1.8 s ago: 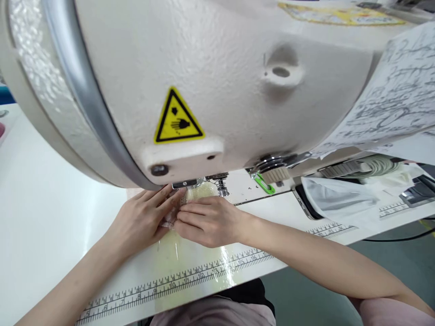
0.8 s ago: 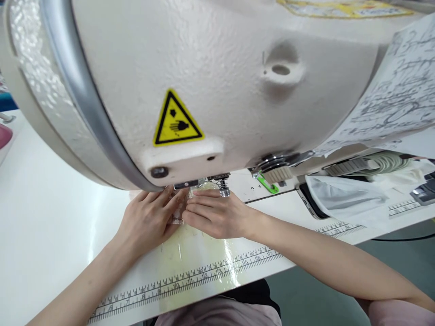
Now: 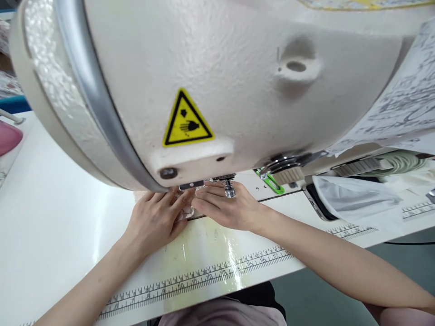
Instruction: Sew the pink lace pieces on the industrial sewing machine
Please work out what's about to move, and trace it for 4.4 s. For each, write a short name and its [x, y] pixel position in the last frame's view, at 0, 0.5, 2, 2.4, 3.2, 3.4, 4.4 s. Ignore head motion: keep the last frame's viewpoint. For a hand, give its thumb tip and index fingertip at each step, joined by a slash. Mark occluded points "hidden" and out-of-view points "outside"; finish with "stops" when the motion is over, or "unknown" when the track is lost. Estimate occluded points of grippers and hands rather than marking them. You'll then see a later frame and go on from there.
pink lace piece: [188, 210] [189, 207] [183, 195] [185, 193] [179, 190] [139, 190] hidden
left hand: [182, 209]/[191, 191] [185, 208]/[192, 190] [175, 201]/[180, 196] [173, 201]/[183, 188] [183, 201]/[187, 186] [183, 200]/[187, 187] [182, 200]/[180, 189]
right hand: [202, 196]/[203, 202] [207, 190]/[202, 195] [204, 190]/[194, 193] [209, 186]/[194, 185] unknown

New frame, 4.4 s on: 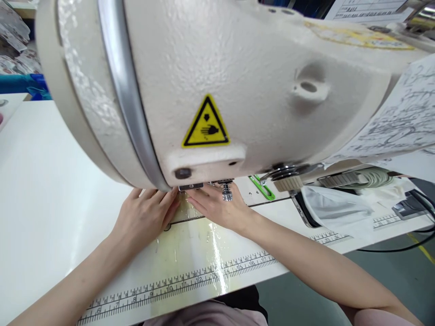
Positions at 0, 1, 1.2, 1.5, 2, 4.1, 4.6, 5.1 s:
pink lace piece: hidden [137, 179] [135, 174] [153, 182] hidden hidden hidden hidden
clear plastic bag: hidden hidden hidden hidden outside [386, 194] outside hidden
left hand: [177, 200]/[176, 189] [179, 200]/[179, 184] [177, 202]/[181, 186] [178, 213]/[181, 215] [360, 288]/outside unknown
right hand: [193, 199]/[185, 183] [192, 198]/[187, 183] [193, 197]/[192, 187] [188, 205]/[186, 195] outside outside unknown

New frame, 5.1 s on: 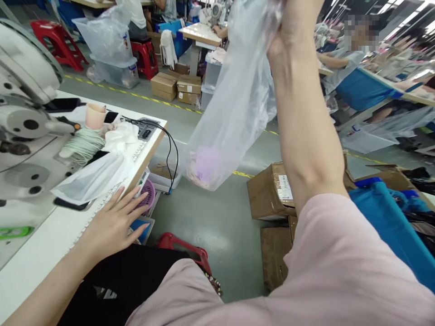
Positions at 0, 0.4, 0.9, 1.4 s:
clear plastic bag: [230, 109] [222, 180] [208, 215] [206, 223]
left hand: [147, 224]/[151, 207] [162, 222]/[168, 214] [208, 180]/[203, 179] [202, 203]/[198, 201]
right hand: outside/[297, 6] [244, 131]/[257, 130] [235, 223]/[237, 241] [212, 278]/[212, 290]

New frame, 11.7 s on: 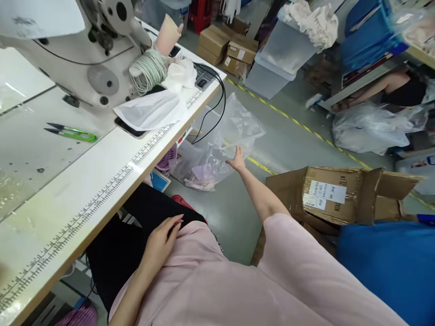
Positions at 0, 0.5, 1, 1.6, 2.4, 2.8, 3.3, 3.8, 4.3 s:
clear plastic bag: [217, 149] [193, 170] stops
left hand: [178, 224]/[184, 216] [121, 271]/[126, 250] unknown

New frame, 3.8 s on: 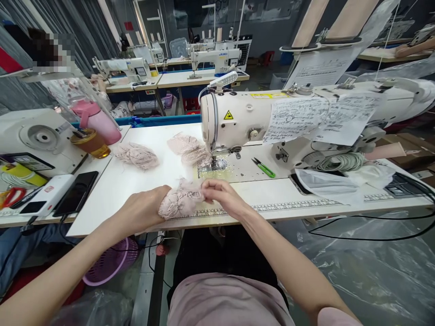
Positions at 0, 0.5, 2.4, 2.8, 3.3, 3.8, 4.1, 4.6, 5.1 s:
large pink lace bundle: [180, 200] [193, 209] hidden [173, 193] [160, 194] [160, 195] [163, 198] [160, 187] [149, 190]
left hand: [173, 209]/[170, 200] [164, 197]/[181, 192] unknown
right hand: [200, 189]/[206, 194] [225, 169]/[224, 174] [360, 158]/[351, 155] [266, 197]/[256, 190] [181, 184]/[170, 176] [184, 197]/[174, 204] [173, 211]/[166, 212] [175, 202]/[175, 200] [152, 178]/[144, 179]

